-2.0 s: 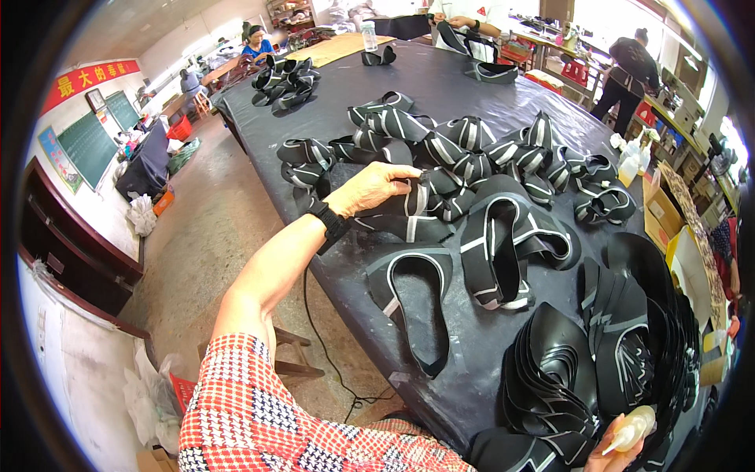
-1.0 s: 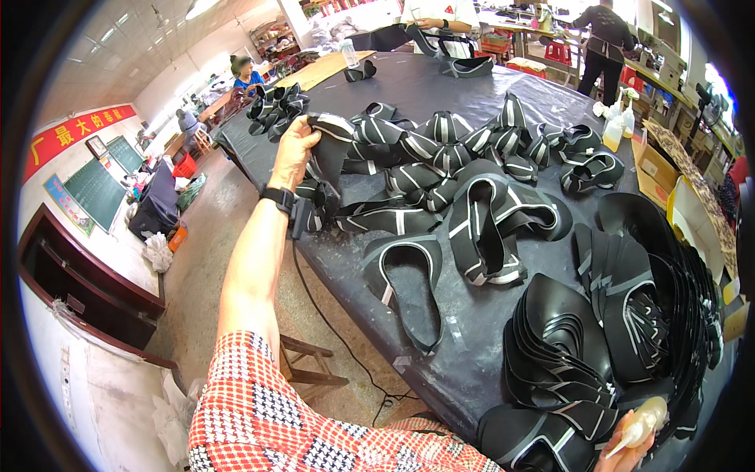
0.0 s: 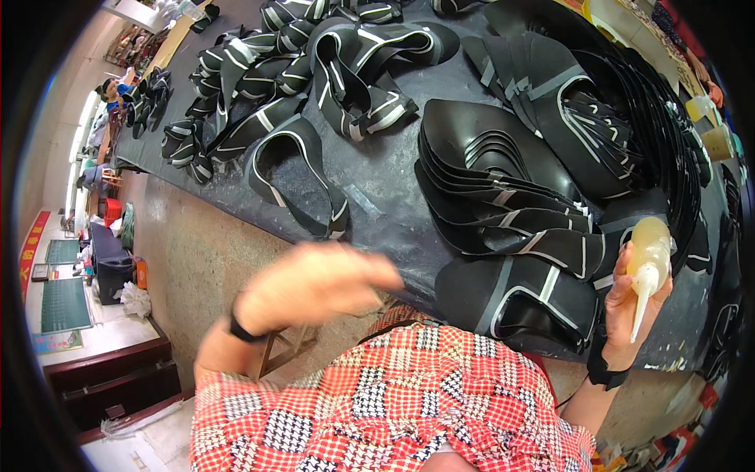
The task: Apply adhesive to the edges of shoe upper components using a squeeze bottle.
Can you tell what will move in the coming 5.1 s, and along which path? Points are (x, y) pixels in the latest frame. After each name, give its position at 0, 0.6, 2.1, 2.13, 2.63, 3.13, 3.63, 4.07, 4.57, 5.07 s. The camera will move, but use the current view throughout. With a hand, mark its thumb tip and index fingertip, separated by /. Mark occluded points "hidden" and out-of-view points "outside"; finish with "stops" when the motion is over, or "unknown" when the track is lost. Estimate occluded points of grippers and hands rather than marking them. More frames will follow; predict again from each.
squeeze bottle of yellow glue: (649, 254) (666, 312) (692, 288) (692, 288) (690, 312) (682, 288) (678, 284) (718, 258) (629, 264) (614, 249)
stack of black shoe uppers: (501, 183) (510, 190) (624, 257) stops
black shoe upper with white trim: (519, 297) (519, 297) (528, 291) (528, 287) (526, 221) (512, 238) (525, 282) (527, 250) (540, 307) (521, 233)
left hand: (366, 265)/(375, 248) (504, 226)/(518, 164) (504, 330)/(533, 322) (503, 321)/(533, 315) (463, 276)/(484, 262) (502, 311)/(503, 300) (538, 297)/(553, 285) (564, 323)/(563, 300) (585, 327)/(602, 292) (514, 318)/(506, 293)
right hand: (667, 272)/(646, 241) (681, 320)/(661, 295) (704, 309)/(683, 272) (704, 307)/(684, 272) (696, 331)/(684, 292) (695, 313)/(674, 272) (695, 300)/(671, 266) (727, 280)/(713, 221) (677, 274)/(596, 243) (657, 245)/(586, 241)

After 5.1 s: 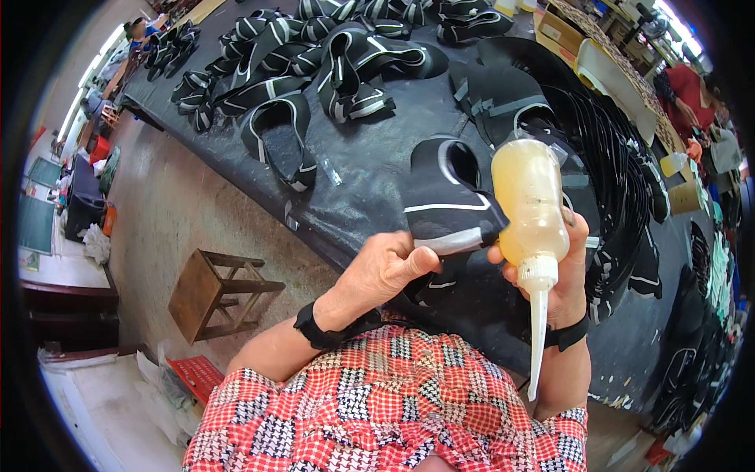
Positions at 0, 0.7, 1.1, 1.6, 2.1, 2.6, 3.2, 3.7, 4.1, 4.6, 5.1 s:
squeeze bottle of yellow glue: (530, 206) (658, 226) (646, 215) (649, 214) (643, 211) (642, 209) (618, 198) (603, 202) (607, 238) (493, 245) (490, 261)
black shoe upper with white trim: (451, 198) (447, 204) (451, 195) (453, 193) (453, 191) (454, 192) (454, 182) (476, 33) (355, 42) hidden hidden
left hand: (430, 255)/(433, 256) (460, 251)/(469, 226) (463, 243)/(473, 220) (464, 238)/(473, 217) (462, 241)/(468, 212) (463, 238)/(470, 216) (469, 217)/(473, 197) outside (306, 18)/(315, 11) (279, 60)/(286, 62) (318, 349)/(322, 340)
right hand: (573, 203)/(505, 200) (671, 232)/(659, 189) (653, 223)/(647, 179) (659, 220)/(649, 181) (654, 218)/(646, 179) (656, 217)/(645, 179) (633, 219)/(617, 178) (625, 215)/(589, 187) (626, 243)/(585, 217) (525, 234)/(492, 225) (514, 266)/(475, 260)

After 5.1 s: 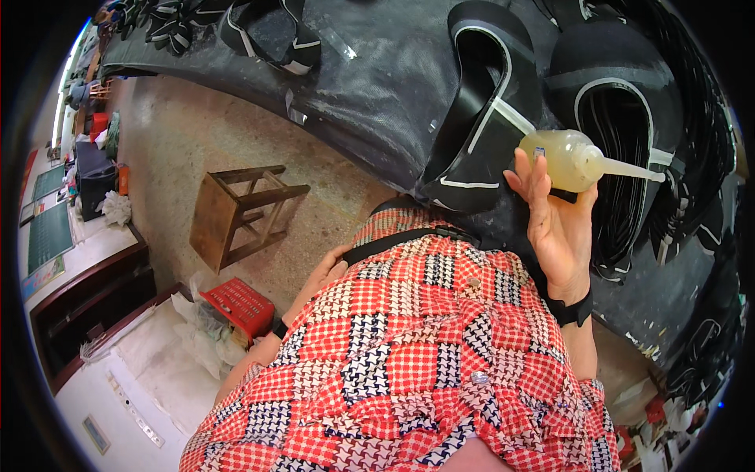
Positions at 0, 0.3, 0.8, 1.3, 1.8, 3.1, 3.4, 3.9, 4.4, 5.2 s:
left hand: (343, 264)/(347, 251) (341, 267)/(343, 246) (339, 259)/(341, 240) (336, 263)/(338, 245) (335, 267)/(339, 249) (351, 297)/(375, 273) (516, 333)/(522, 313) (508, 339)/(514, 331) (503, 357)/(515, 351) (482, 355)/(499, 351)
right hand: (588, 172)/(542, 156) (558, 300)/(544, 297) (494, 271)/(491, 267) (490, 261)/(488, 255) (493, 249)/(492, 242) (520, 313)/(536, 316) (520, 311)/(535, 315) (540, 357)/(552, 364) (547, 409)/(555, 419) (503, 414)/(508, 421)

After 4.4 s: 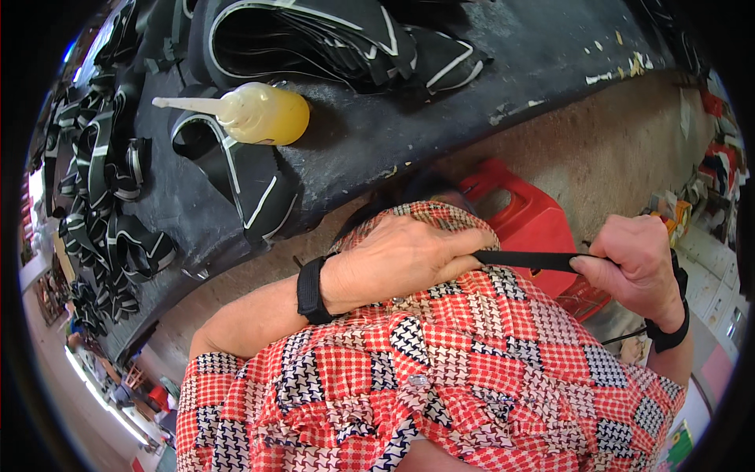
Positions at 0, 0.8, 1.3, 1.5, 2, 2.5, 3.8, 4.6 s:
left hand: (471, 264)/(483, 243) (450, 283)/(467, 260) (291, 288)/(299, 276) (289, 283)/(305, 285) (299, 289)/(314, 288) (316, 322)/(313, 306) (320, 295)/(326, 289) (287, 236)/(260, 216)
right hand: (579, 260)/(603, 259) (565, 297)/(579, 296) (524, 326)/(524, 317) (513, 331)/(513, 313) (495, 315)/(499, 290) (507, 313)/(509, 289) (560, 202)/(535, 177) (293, 71)/(268, 125)

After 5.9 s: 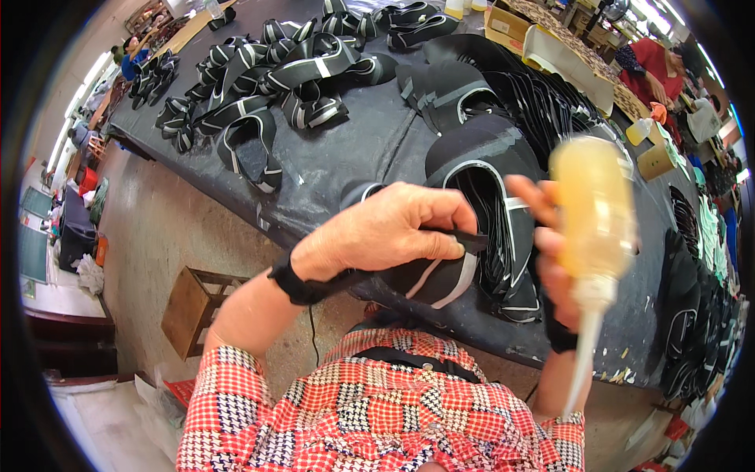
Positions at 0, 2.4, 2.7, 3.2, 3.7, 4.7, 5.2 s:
squeeze bottle of yellow glue: (593, 218) (611, 212) (613, 213) (610, 219) (607, 224) (590, 239) (567, 249)
black shoe upper with white trim: (425, 265) (400, 218) (399, 219) (398, 221) (398, 223) (350, 218) outside
left hand: (452, 252)/(463, 233) (394, 246)/(412, 232) (393, 246)/(412, 239) (392, 243)/(408, 239) (391, 247)/(404, 244) (315, 224)/(348, 213) outside
right hand: (629, 216)/(544, 185) (618, 216)/(609, 180) (617, 218)/(610, 184) unknown

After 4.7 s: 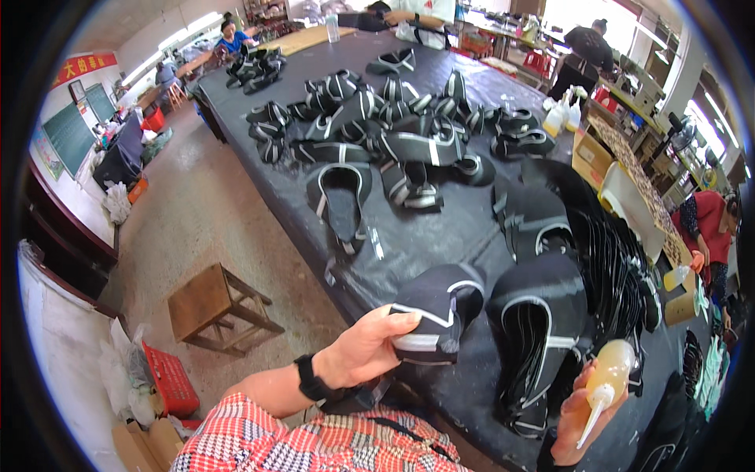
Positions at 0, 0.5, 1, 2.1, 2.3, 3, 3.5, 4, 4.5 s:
squeeze bottle of yellow glue: (610, 374) (590, 375) (596, 412) (613, 401) (634, 394) (644, 383) (645, 392) (617, 392) (567, 392)
stack of black shoe uppers: (534, 330) (534, 330) (534, 330) (554, 320) (576, 322) (559, 340) (531, 326) (502, 306) (494, 301)
black shoe upper with white trim: (436, 313) (474, 96) (425, 138) stops
left hand: (423, 316)/(448, 314) (422, 49)/(451, 45) (389, 139)/(394, 142) (560, 316)/(538, 287) (586, 324)/(564, 302) (559, 349)/(563, 354) (549, 313)/(561, 314) (492, 301)/(477, 256) (456, 290)/(446, 285)
right hand: (621, 385)/(600, 359) (602, 378)/(587, 361) (614, 420)/(595, 397) (630, 404)/(609, 389) (646, 398)/(626, 380) (653, 388)/(642, 369) (657, 396)/(645, 376) (633, 397)/(618, 375) (587, 396)/(566, 378)

